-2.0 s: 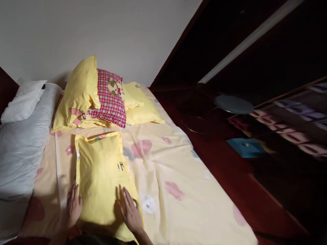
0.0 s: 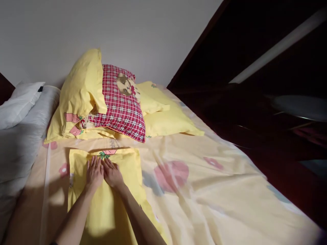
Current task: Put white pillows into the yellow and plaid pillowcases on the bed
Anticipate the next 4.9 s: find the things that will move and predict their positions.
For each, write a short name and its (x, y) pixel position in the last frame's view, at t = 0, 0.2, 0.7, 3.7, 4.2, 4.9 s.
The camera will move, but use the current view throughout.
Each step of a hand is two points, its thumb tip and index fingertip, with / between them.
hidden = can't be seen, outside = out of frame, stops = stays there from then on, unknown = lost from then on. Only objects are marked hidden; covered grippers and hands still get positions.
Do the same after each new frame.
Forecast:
left hand: (99, 166)/(100, 158) (88, 164)/(86, 157) (92, 172)/(92, 162) unknown
right hand: (102, 169)/(100, 161) (113, 164)/(114, 157) (115, 171)/(114, 162) unknown

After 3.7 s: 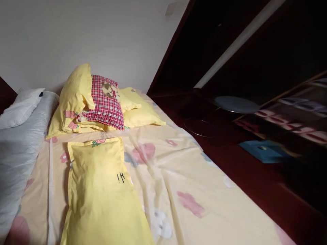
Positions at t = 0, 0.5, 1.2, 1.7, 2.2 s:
yellow pillow with cartoon print: (101, 194) (101, 194) (101, 194) (101, 182) (99, 181)

